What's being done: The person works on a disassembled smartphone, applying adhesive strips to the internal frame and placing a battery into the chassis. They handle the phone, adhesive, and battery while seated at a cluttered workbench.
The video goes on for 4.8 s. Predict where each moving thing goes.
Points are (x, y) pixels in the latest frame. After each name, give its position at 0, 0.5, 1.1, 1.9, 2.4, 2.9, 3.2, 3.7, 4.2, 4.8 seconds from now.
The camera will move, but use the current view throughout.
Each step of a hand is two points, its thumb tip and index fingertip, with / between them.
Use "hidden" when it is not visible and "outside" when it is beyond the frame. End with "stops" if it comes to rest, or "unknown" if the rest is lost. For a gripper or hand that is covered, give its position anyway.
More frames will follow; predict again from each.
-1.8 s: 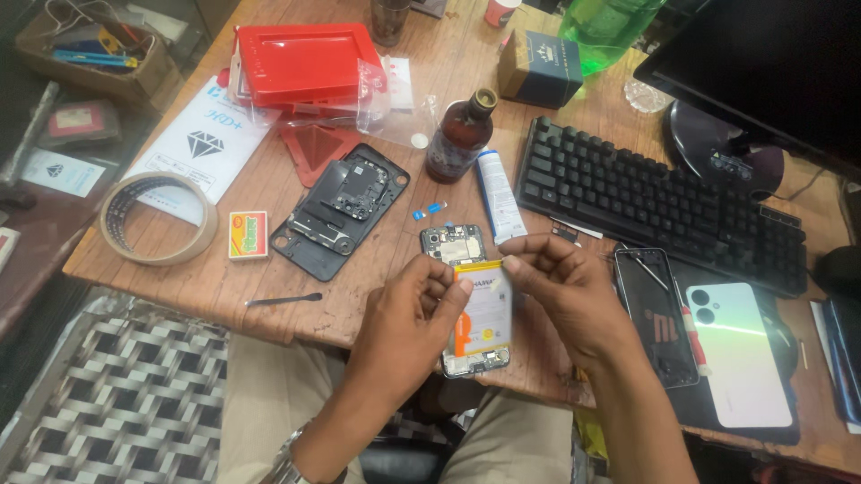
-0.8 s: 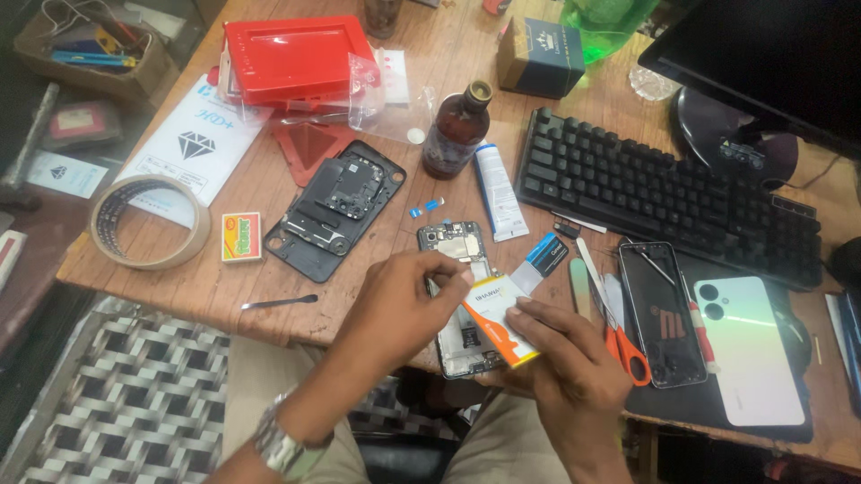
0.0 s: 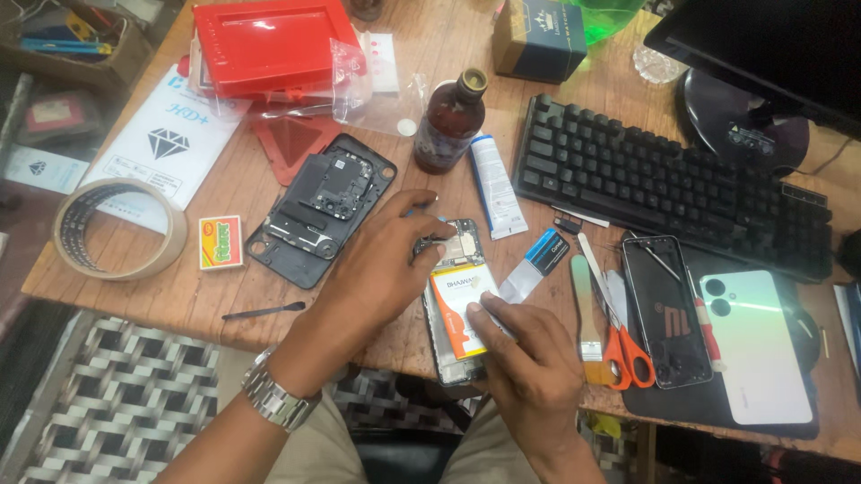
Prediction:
left hand: (439, 249)/(447, 230) (442, 253)/(446, 230) (447, 267)/(446, 232) (452, 276)/(445, 234) stops
right hand: (491, 346)/(474, 308) (491, 354)/(475, 312) (485, 355)/(470, 307) (473, 375)/(472, 306) (498, 349)/(488, 304) (495, 315)/(492, 276) (485, 301)/(473, 263) (485, 298)/(474, 261) (485, 295)/(474, 261) (498, 305)/(475, 265)

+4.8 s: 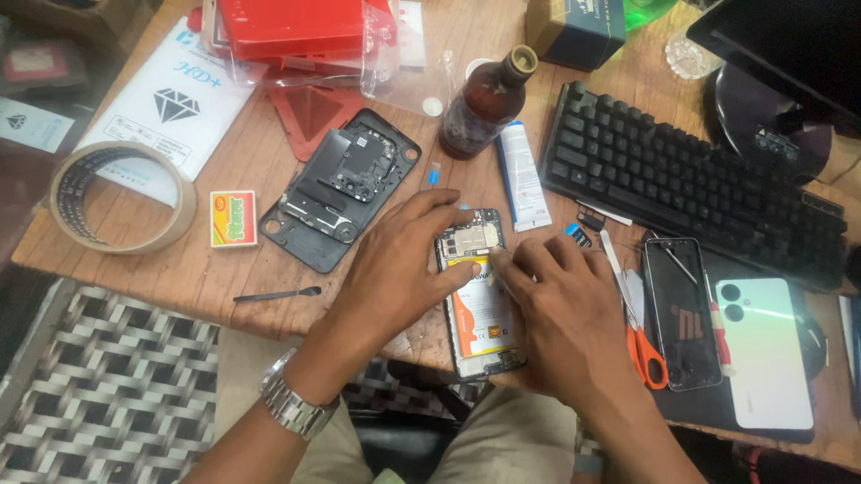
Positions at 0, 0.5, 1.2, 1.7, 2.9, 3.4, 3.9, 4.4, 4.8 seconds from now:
right hand: (518, 301)/(497, 258) (514, 283)/(501, 255) (507, 288)/(493, 255) (523, 301)/(493, 258) (499, 254)/(500, 247) stops

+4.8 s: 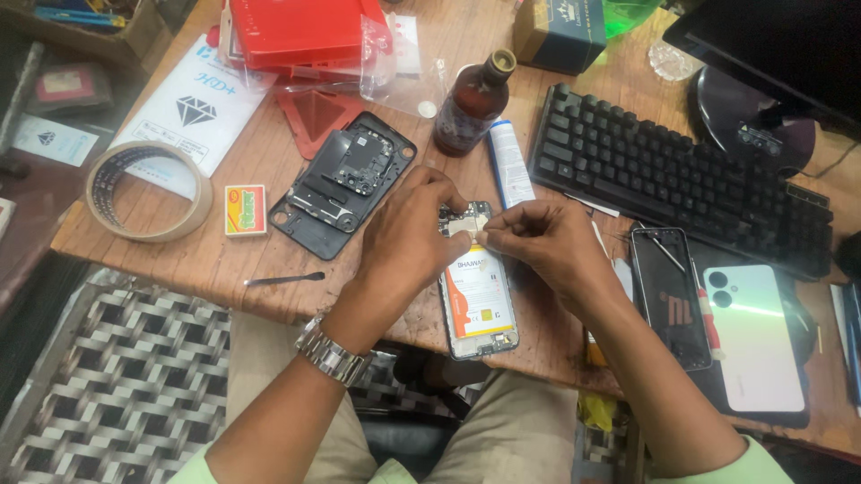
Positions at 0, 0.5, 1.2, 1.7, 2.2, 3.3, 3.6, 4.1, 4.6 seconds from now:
small black speaker module: hidden hidden hidden (686, 350) (686, 350) (705, 352) (697, 337) (504, 354) (471, 348)
left hand: (463, 239)/(457, 212) (464, 238)/(457, 211) (465, 236)/(455, 211) (466, 236)/(457, 211) (468, 230)/(462, 194) (440, 312)/(429, 270) (438, 322)/(434, 287) (444, 362)/(442, 353) (437, 350)/(435, 337)
right hand: (488, 240)/(488, 235) (512, 243)/(507, 227) (502, 267)/(487, 240) (530, 300)/(532, 270) (515, 363)/(552, 320) (699, 358)/(705, 335) (695, 346)/(707, 328) (528, 364)/(513, 340) (492, 337)/(494, 301)

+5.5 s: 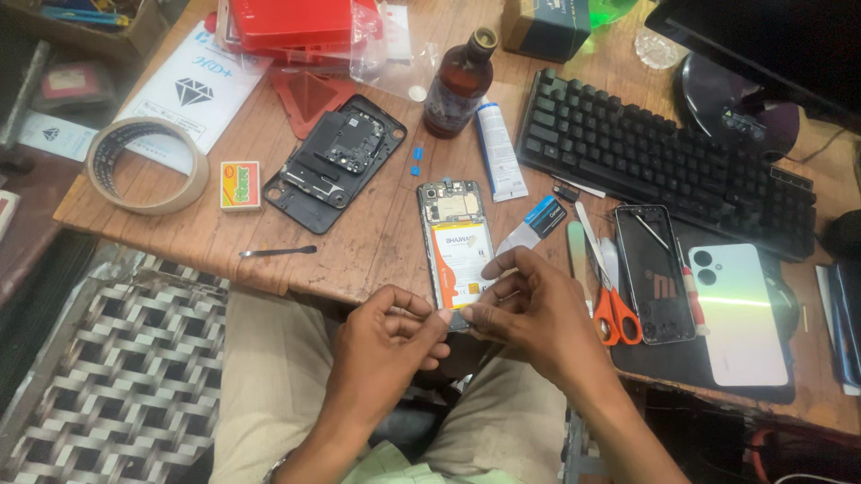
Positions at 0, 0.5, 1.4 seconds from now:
right hand: (468, 309)/(487, 281) (514, 295)/(516, 267) (499, 352)/(479, 317)

